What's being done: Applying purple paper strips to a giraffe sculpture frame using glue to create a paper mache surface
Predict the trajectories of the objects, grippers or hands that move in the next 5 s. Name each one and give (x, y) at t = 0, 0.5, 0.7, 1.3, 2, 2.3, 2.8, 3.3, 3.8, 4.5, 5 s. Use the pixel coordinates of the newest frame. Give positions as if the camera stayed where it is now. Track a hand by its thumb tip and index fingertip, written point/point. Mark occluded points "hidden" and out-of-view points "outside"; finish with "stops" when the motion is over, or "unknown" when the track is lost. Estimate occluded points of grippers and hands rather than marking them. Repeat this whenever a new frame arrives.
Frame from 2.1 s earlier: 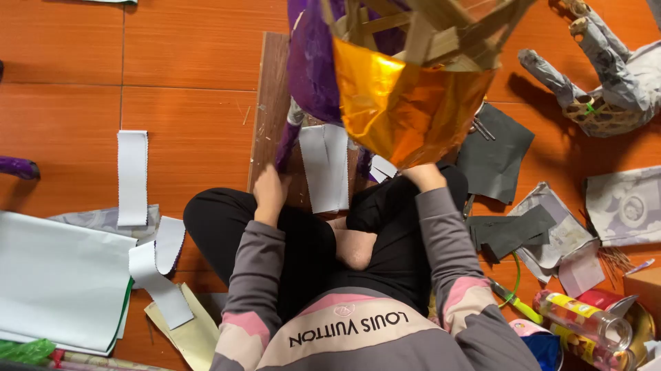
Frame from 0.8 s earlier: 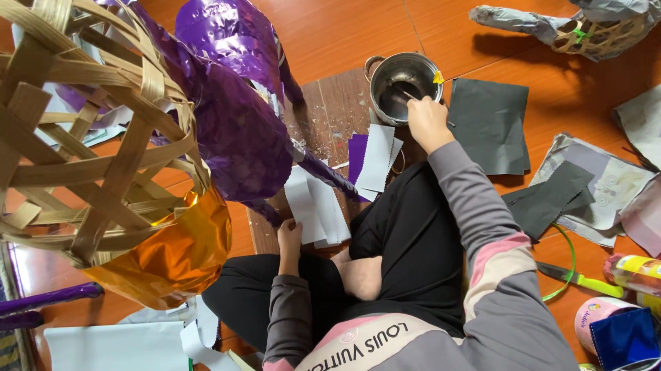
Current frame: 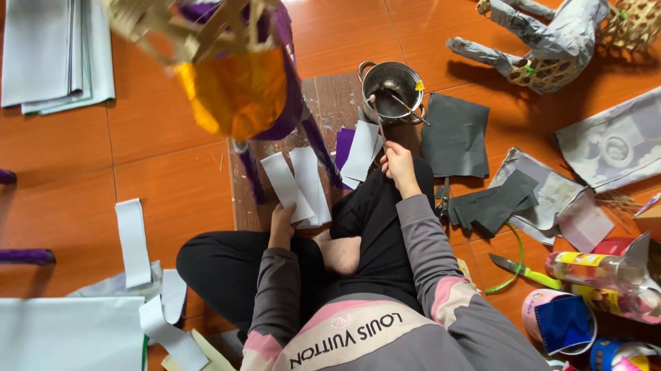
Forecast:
wooden glue stick: (379, 126) (384, 163) (317, 203) (289, 186) (320, 222) (288, 180) (290, 173) (290, 168) (382, 118) (393, 125) (393, 125)
white-backed purple paper strip: (286, 188) (295, 181) (297, 183) (295, 187) (292, 181) (291, 186) (291, 189) (286, 190) (289, 195) (266, 194) (204, 92)
left hand: (294, 200)/(286, 199) (297, 200)/(289, 195) (296, 201)/(286, 197) (293, 208)/(289, 211) (291, 200)/(289, 202) (295, 205)/(292, 207) (293, 207)/(291, 209) (303, 221)/(300, 216) (287, 205)/(274, 186) (231, 217)/(236, 196) (221, 125)/(142, 92)
right hand: (389, 150)/(387, 144) (401, 194)/(391, 179) (346, 215)/(338, 210) (315, 205)/(302, 190) (344, 239)/(343, 236) (308, 195)/(302, 187) (313, 191)/(301, 179) (308, 183)/(300, 168) (398, 138)/(395, 134) (307, 159)/(310, 177) (265, 77)/(187, 80)

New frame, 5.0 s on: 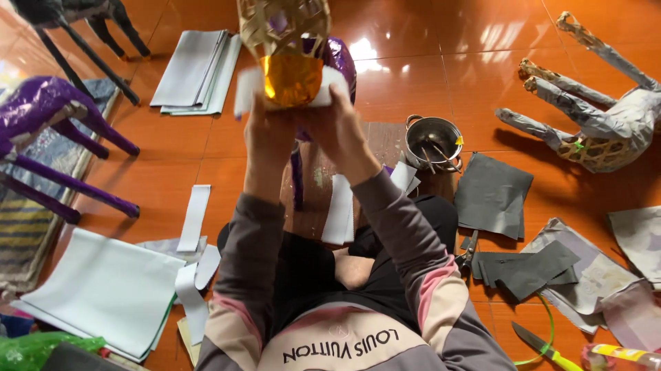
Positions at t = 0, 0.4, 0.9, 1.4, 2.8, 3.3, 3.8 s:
white-backed purple paper strip: (291, 101) (306, 69) (309, 60) hidden (364, 39) (373, 18) (346, 9)
left hand: (296, 114)/(259, 87) (257, 58)/(261, 65) (264, 47)/(266, 49) (264, 42)/(263, 51) unknown
right hand: (328, 82)/(286, 81) (334, 55)/(314, 52) (341, 43)/(321, 47) (300, 23)/(285, 27) (325, 24)/(309, 18) (332, 5)/(317, 19) outside

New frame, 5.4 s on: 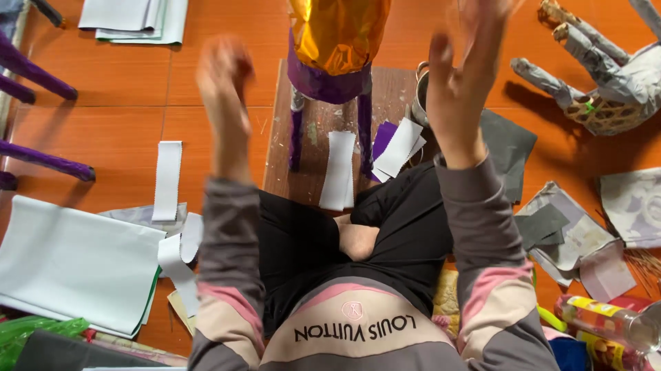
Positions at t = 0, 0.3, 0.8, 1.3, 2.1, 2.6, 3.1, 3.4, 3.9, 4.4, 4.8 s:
wooden glue stick: hidden (442, 105) (463, 98) (428, 143) (323, 163) (343, 208) (316, 142) (320, 139) (319, 153) (330, 159) (436, 127)
white-backed purple paper strip: (338, 170) (338, 170) (336, 161) (321, 157) (316, 160) (321, 159) (315, 161) stops
left hand: (236, 50)/(240, 63) (341, 190)/(321, 183) (327, 181)/(319, 179) (324, 182)/(318, 178) (324, 186)/(320, 185) (322, 182)/(317, 184) (317, 182)/(314, 184) (314, 187)/(309, 189) (316, 189)/(308, 187) (322, 201)/(316, 193) (321, 182)/(317, 169)

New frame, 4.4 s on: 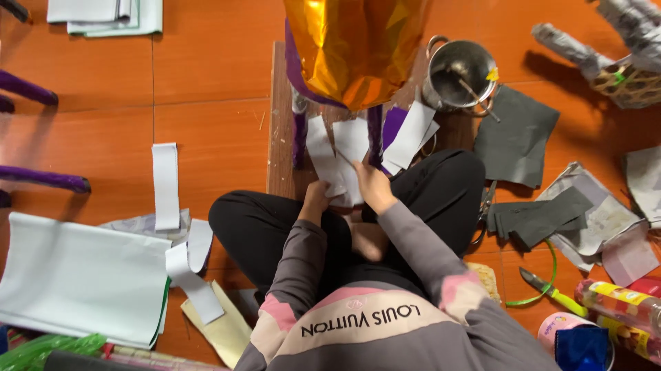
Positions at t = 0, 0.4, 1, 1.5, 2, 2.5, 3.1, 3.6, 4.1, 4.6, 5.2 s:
purple giraffe sculpture with woven head and gold muzzle: (341, 57) (341, 57) (341, 57) (341, 57) (341, 57) (341, 57) (352, 74) (354, 71) (352, 80) (352, 88) (340, 77)
wooden glue stick: (346, 159) (462, 116) (504, 146) stops
white-backed purple paper strip: (323, 157) (328, 159) (351, 184) (332, 73) (341, 17) (354, 20) (369, 11) outside outside outside outside
left hand: (335, 197)/(328, 188) (335, 180)/(330, 166) (316, 192)/(329, 171) (309, 79)/(295, 35) outside outside (410, 25)/outside (391, 12)/outside (381, 20)/outside (297, 42)/outside outside
right hand: (358, 171)/(352, 162) (465, 142)/(464, 132) (377, 127)/(344, 140) (432, 39)/(357, 20) outside outside (452, 2)/outside (455, 31)/outside outside outside outside

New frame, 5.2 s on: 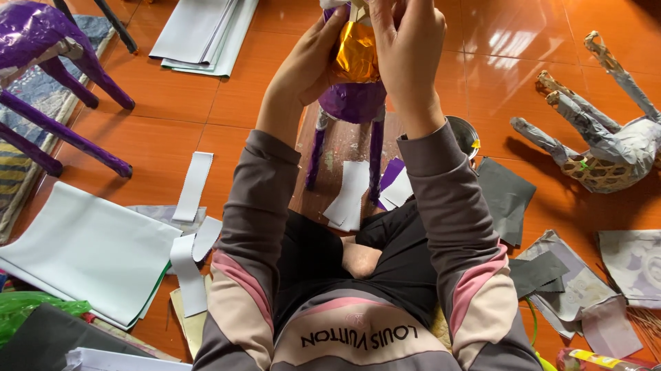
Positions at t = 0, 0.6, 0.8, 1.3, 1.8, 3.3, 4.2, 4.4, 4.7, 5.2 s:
purple giraffe sculpture with woven head and gold muzzle: (353, 80) (355, 76) (359, 71) (360, 70) (360, 71) (366, 75) (364, 67) (363, 64) (363, 60) (362, 66)
white-backed purple paper strip: (333, 10) (372, 1) outside outside outside hidden hidden hidden hidden hidden
left hand: (344, 12)/(362, 10) outside outside outside outside (316, 4)/outside (353, 104)/(362, 80) (352, 106)/(360, 77) (347, 108)/(357, 77) (345, 95)/(358, 77)
right hand: outside/(396, 8) outside outside outside outside (428, 12)/(432, 29) (360, 85)/(364, 95) (361, 83)/(364, 97) (361, 86)/(362, 99) (377, 78)/(375, 95)

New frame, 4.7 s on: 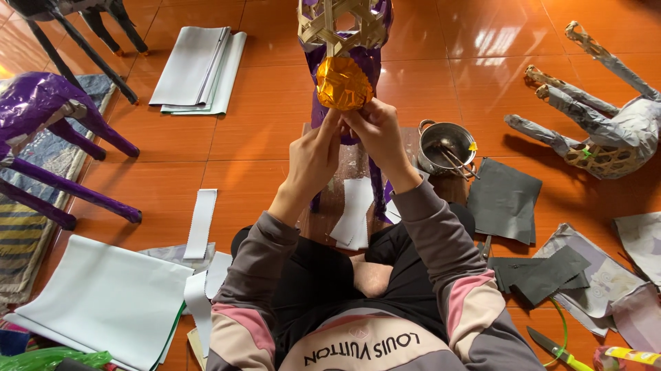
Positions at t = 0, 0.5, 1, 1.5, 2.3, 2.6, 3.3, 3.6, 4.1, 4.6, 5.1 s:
purple giraffe sculpture with woven head and gold muzzle: (345, 82) (345, 88) (348, 90) (348, 91) (347, 93) (348, 93) (350, 86) (358, 82) (370, 79) (307, 124) (310, 139)
left hand: (333, 131)/(337, 102) (329, 120)/(338, 102) (334, 115)/(337, 105) (331, 123)/(337, 110) (333, 102)/(338, 114) (338, 97)/(336, 117) (291, 187)/(293, 188) (282, 191)/(286, 191) (286, 188)/(289, 187) (319, 205)/(305, 186) (337, 210)/(315, 207)
right hand: (343, 109)/(347, 120) (357, 99)/(358, 115) (355, 99)/(362, 115) (357, 98)/(366, 115) (358, 104)/(367, 113) (350, 116)/(352, 122) (363, 234)/(363, 231) (322, 159)/(328, 159) (316, 122)/(321, 136) (373, 105)/(378, 86) (370, 104)/(367, 81)

